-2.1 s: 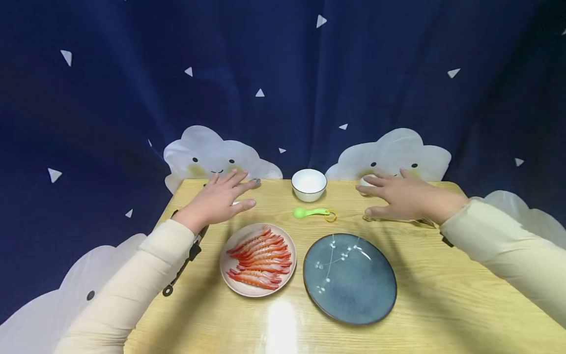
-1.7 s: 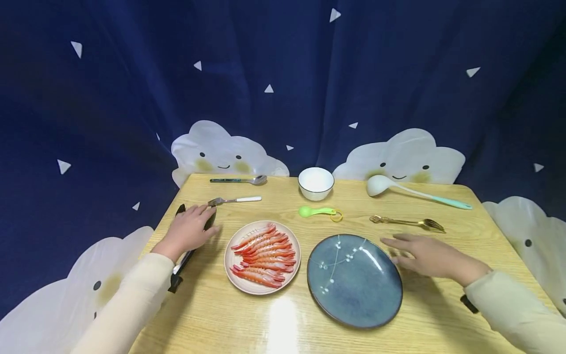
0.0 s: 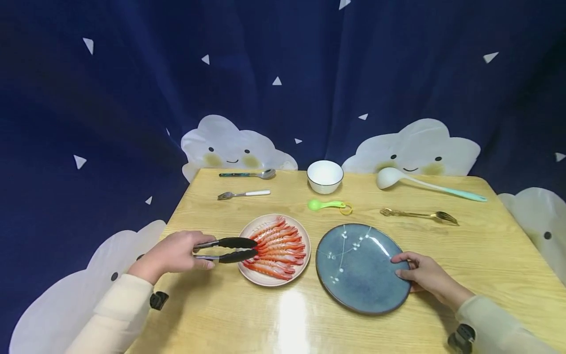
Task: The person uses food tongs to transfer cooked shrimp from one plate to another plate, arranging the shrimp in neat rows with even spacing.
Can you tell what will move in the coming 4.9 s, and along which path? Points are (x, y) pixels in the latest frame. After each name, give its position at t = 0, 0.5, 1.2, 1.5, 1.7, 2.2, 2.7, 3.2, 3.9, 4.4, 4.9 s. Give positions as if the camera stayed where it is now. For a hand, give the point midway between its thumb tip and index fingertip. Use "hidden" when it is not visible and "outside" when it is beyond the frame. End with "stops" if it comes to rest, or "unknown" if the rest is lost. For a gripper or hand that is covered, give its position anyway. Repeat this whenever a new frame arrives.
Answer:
black-tipped metal tongs: (208, 252) (210, 252) (217, 250) (217, 252) (216, 254) (219, 245) (216, 243) (258, 210) (307, 210) (313, 211) (310, 205)
blue ceramic plate: (363, 268) (363, 267) (364, 266) (366, 258) stops
cooked red shrimp: (268, 271) (268, 271) (268, 271) (272, 272) (272, 272) (272, 267) (271, 265) (310, 224) (350, 230) (355, 231) (354, 233)
left hand: (219, 253) (217, 256) (222, 254) (221, 256) (220, 257) (220, 253) (218, 249) (262, 216) (310, 215) (314, 219) (312, 213)
right hand: (394, 266) (394, 265) (395, 263) (397, 257) (397, 255) stops

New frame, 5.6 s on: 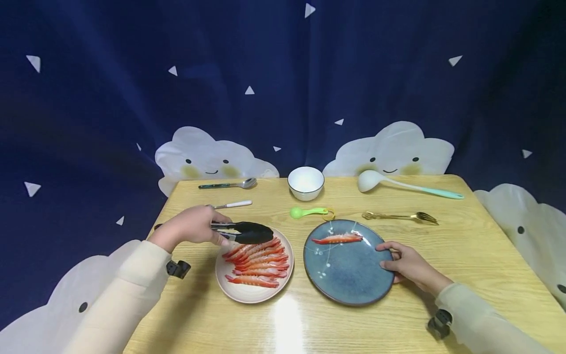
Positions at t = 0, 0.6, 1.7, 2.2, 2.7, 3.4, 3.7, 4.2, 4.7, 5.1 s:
black-tipped metal tongs: (225, 230) (198, 260) (196, 266) (192, 267) (190, 263) (231, 235) (267, 233) (285, 243) (287, 238) (291, 236)
cooked red shrimp: (252, 281) (252, 281) (252, 281) (250, 283) (249, 280) (291, 245) (324, 241) (338, 262) (339, 260) (346, 258)
left hand: (234, 233) (204, 265) (202, 270) (197, 270) (195, 269) (239, 238) (274, 234) (290, 245) (293, 239) (300, 240)

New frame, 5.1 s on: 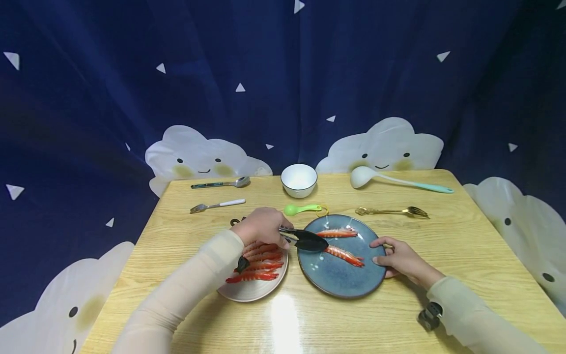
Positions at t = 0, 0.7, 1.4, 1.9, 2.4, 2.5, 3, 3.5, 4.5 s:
black-tipped metal tongs: (286, 234) (292, 233) (293, 235) (293, 234) (289, 230) (287, 230) (291, 225) (293, 224) (241, 230)
left hand: (294, 237) (299, 236) (299, 237) (299, 235) (298, 234) (296, 233) (300, 229) (303, 228) (250, 232)

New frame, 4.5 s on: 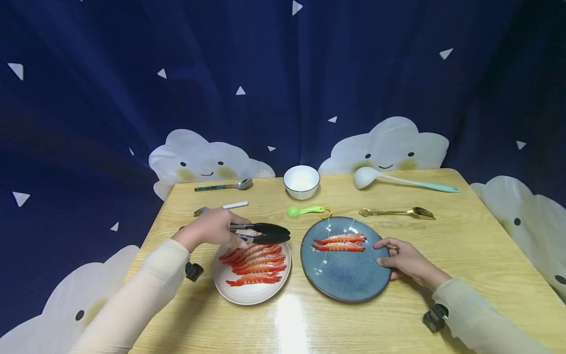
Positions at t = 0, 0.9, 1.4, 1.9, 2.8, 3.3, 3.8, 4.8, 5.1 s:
black-tipped metal tongs: (242, 233) (195, 268) (190, 273) (191, 273) (217, 254) (273, 247) (286, 236) (246, 223) (217, 232)
cooked red shrimp: (254, 280) (254, 280) (254, 280) (257, 280) (283, 261) (333, 266) (341, 256) stops
left hand: (252, 235) (204, 272) (200, 277) (200, 277) (227, 260) (279, 250) (292, 237) (253, 228) (225, 238)

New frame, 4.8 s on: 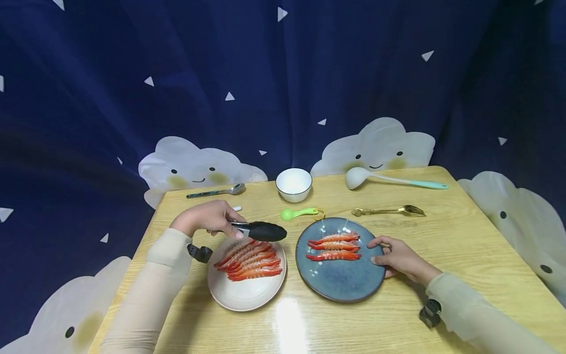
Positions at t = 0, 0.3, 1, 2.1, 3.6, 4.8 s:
black-tipped metal tongs: (240, 228) (211, 239) (190, 268) (191, 278) (195, 281) (185, 278)
left hand: (248, 232) (219, 244) (199, 272) (201, 285) (204, 287) (196, 281)

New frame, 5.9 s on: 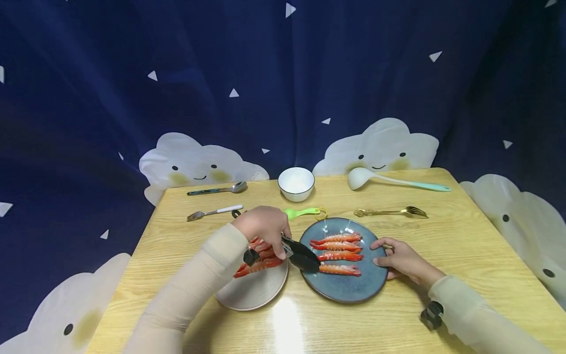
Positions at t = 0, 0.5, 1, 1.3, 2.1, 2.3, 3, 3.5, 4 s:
black-tipped metal tongs: (283, 244) (285, 239) (286, 237) (296, 238) (302, 241) (295, 237) (214, 254) (205, 275) (202, 277)
cooked red shrimp: (335, 269) (339, 260) stops
left hand: (289, 249) (292, 244) (293, 242) (303, 242) (311, 245) (303, 241) (226, 257) (215, 276) (213, 279)

